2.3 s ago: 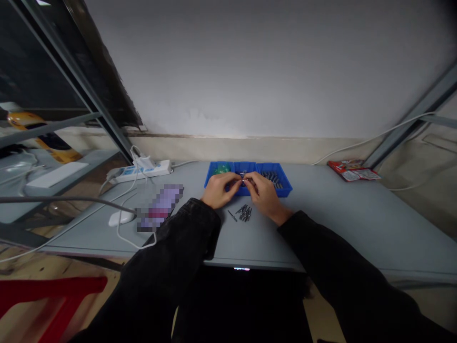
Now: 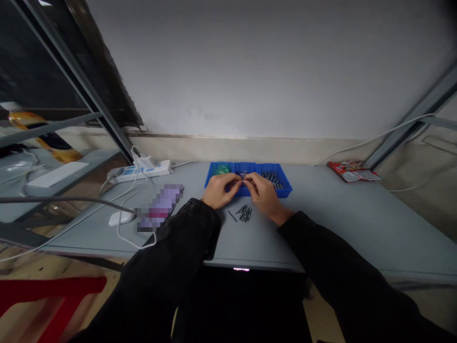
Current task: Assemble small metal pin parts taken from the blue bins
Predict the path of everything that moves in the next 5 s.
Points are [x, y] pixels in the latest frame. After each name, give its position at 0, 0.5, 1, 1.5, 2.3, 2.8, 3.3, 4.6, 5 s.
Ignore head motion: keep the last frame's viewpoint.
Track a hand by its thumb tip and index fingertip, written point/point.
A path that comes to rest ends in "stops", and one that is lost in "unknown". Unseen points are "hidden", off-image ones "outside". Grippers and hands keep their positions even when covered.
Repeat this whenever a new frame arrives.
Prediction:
right hand: [246, 182]/[244, 184] [246, 182]/[243, 185] [246, 182]/[243, 184] [246, 182]/[243, 185] [246, 182]/[243, 185] [247, 180]/[246, 186] [249, 181]/[245, 185] [249, 179]/[248, 175] [232, 217]/[237, 215]

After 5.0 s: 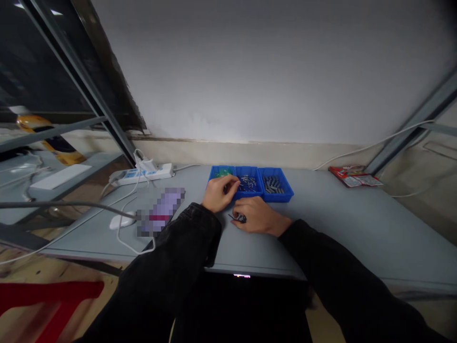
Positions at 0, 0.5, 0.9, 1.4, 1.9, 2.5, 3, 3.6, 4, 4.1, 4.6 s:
small metal pin: [233, 217] [235, 202] [243, 185] [243, 186] [245, 183] [244, 180] [245, 185] stops
right hand: [234, 222]/[239, 220] [236, 204]/[237, 206] [245, 189]/[245, 190] [246, 189]/[245, 189] [251, 184]/[249, 186] [250, 178]/[248, 181] [249, 182]/[250, 187] stops

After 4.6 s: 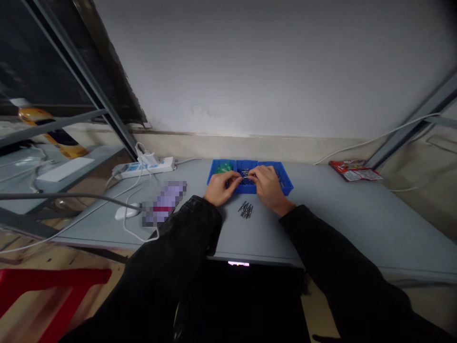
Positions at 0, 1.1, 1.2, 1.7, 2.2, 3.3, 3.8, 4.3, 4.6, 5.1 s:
right hand: [249, 176]/[249, 180] [252, 174]/[251, 177] [250, 176]/[250, 179] [247, 178]/[246, 179] [248, 179]/[248, 181] [253, 174]/[253, 177] [254, 174]/[253, 176] [256, 170]/[256, 167] [241, 199]/[241, 203] [248, 199]/[247, 206]

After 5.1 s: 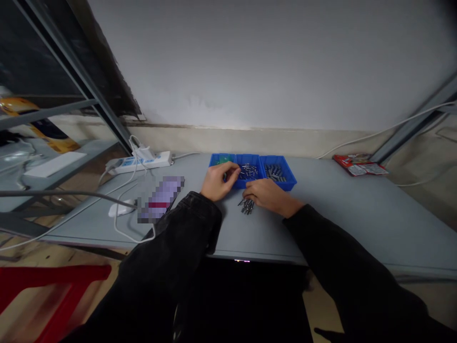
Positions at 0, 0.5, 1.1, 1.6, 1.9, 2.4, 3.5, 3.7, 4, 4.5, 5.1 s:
small metal pin: [244, 197] [239, 187] [245, 174] stops
left hand: [240, 171]/[240, 173] [240, 171]/[239, 174] [244, 177]/[243, 179] [244, 177]/[243, 181] stops
right hand: [248, 194]/[247, 201] [243, 189]/[241, 192] [250, 174]/[247, 176] stops

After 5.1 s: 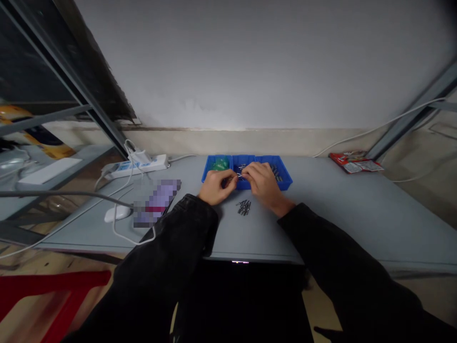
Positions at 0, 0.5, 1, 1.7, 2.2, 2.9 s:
small metal pin: hidden hidden hidden [236, 201] [239, 176] [239, 175]
left hand: [237, 179]/[236, 184] [238, 179]/[238, 184] [231, 170]/[232, 173] [233, 171]/[234, 175] [238, 178]/[239, 181] [236, 178]/[236, 182]
right hand: [243, 174]/[242, 179] [242, 176]/[241, 180] [251, 165]/[251, 160] [235, 200]/[234, 203] [244, 177]/[240, 179] [241, 177]/[240, 179]

